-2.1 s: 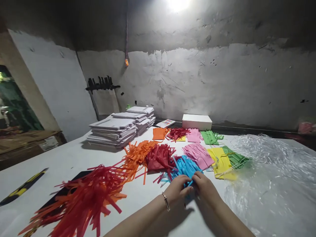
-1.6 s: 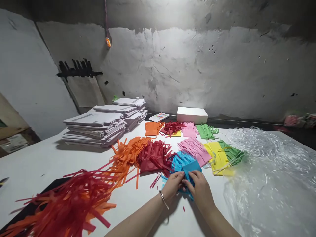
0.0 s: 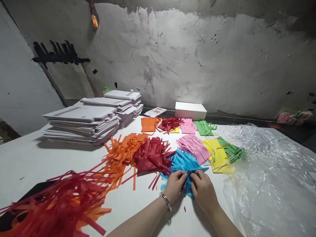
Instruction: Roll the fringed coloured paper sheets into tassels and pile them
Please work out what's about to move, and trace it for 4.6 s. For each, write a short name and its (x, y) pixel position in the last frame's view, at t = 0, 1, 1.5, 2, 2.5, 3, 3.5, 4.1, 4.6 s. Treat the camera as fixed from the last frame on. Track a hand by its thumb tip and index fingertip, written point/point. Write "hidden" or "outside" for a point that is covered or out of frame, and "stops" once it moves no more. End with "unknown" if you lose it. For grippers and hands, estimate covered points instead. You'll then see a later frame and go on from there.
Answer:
stack of blue fringed paper: (184, 167) (184, 167) (183, 167) (182, 165) (183, 165) (175, 143) (177, 141) stops
blue fringed paper sheet: hidden hidden hidden hidden (197, 195) (231, 171) (224, 208) (211, 231) outside
left hand: (190, 173)/(189, 179) (191, 175)/(190, 177) (188, 173)/(188, 176) (188, 177)/(190, 180) (189, 181)/(198, 177) (164, 130)/(167, 126) (225, 230)/(226, 186) outside/(201, 229) outside
right hand: (192, 179)/(189, 178) (193, 178)/(189, 181) (191, 176)/(193, 183) (197, 177)/(193, 168) (203, 181)/(196, 176) (254, 181)/(248, 174) (253, 224)/(241, 208) outside/(228, 213) outside

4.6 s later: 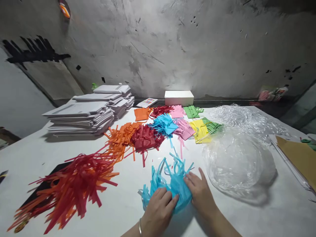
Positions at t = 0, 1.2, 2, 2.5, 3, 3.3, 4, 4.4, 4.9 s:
blue fringed paper sheet: (173, 188) (180, 193) (184, 192) (185, 188) (185, 188) (185, 190) (181, 187) (180, 189) (184, 189)
left hand: (172, 201)/(178, 197) (179, 211)/(180, 216) (179, 202)/(181, 208) (178, 185)/(176, 186) (183, 195)/(185, 195) (178, 194)/(179, 198) (174, 186)/(173, 188) (179, 191)/(177, 196) (173, 190)/(174, 194)
right hand: (193, 187)/(183, 176) (198, 214)/(200, 220) (199, 204)/(193, 207) (196, 185)/(195, 182) (189, 196)/(185, 194) (194, 196)/(188, 196) (188, 189)/(185, 193) (186, 190)/(186, 198) (197, 185)/(196, 191)

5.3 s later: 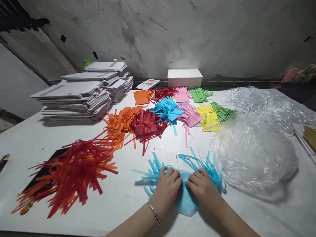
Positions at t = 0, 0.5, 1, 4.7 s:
blue fringed paper sheet: (184, 180) (187, 181) (191, 179) (241, 195)
left hand: (178, 183)/(181, 186) (180, 183)/(180, 187) (183, 183)/(182, 189) (234, 171)/(227, 174)
right hand: (189, 182)/(189, 189) (200, 182)/(196, 186) (201, 175)/(201, 179) (246, 196)/(237, 194)

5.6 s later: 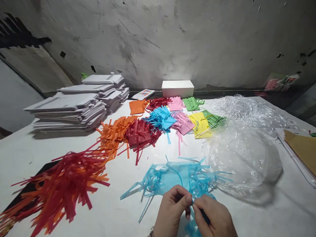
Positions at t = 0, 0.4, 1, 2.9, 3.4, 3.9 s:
blue fringed paper sheet: (193, 209) (192, 212) (190, 215) (90, 193) (70, 174) (70, 174)
blue fringed paper sheet: (174, 179) (174, 179) (174, 179) (173, 179) (181, 182) (175, 187)
left hand: (193, 196)/(189, 201) (192, 197)/(188, 201) (188, 204)/(193, 206) (60, 173)/(58, 179) (171, 199)/(180, 191) (161, 203)/(167, 206)
right hand: (196, 206)/(194, 215) (195, 207)/(191, 209) (196, 209)/(192, 213) (192, 199)/(176, 190) (197, 198)/(187, 191) (190, 206)/(180, 198)

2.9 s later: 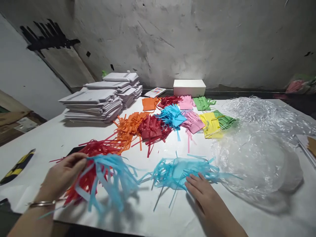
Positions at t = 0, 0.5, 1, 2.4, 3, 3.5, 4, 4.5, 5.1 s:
blue fringed paper sheet: (110, 175) (95, 157) stops
blue fringed paper sheet: (184, 173) (190, 177) (185, 181) (185, 192) (184, 188) (184, 187) (187, 184) (181, 190) (183, 195)
left hand: (89, 155)/(87, 160) (180, 192)/(189, 185) (171, 194)/(175, 197) (177, 210)/(183, 210) (173, 186)/(173, 193) (172, 184)/(173, 190) (172, 181)/(173, 185) (177, 196)/(180, 198) (169, 191)/(170, 199)
right hand: (201, 195)/(186, 184) (205, 195)/(196, 187) (199, 201)/(189, 192) (198, 209)/(191, 206) (196, 184)/(195, 178) (197, 182)/(193, 183) (207, 176)/(203, 167) (188, 201)/(181, 194) (198, 188)/(197, 195)

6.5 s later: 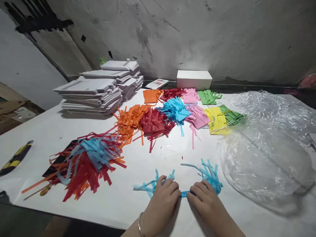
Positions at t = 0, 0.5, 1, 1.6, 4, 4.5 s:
blue fringed paper sheet: (184, 194) (184, 198) (190, 197) (192, 198) hidden hidden
left hand: (177, 194)/(181, 199) (179, 195)/(179, 201) (176, 191)/(178, 195) (188, 199)/(191, 202) (247, 164)/(252, 166) (259, 169)/(261, 171)
right hand: (194, 195)/(190, 198) (193, 197)/(193, 205) (206, 195)/(203, 199) (201, 201)/(195, 201) unknown

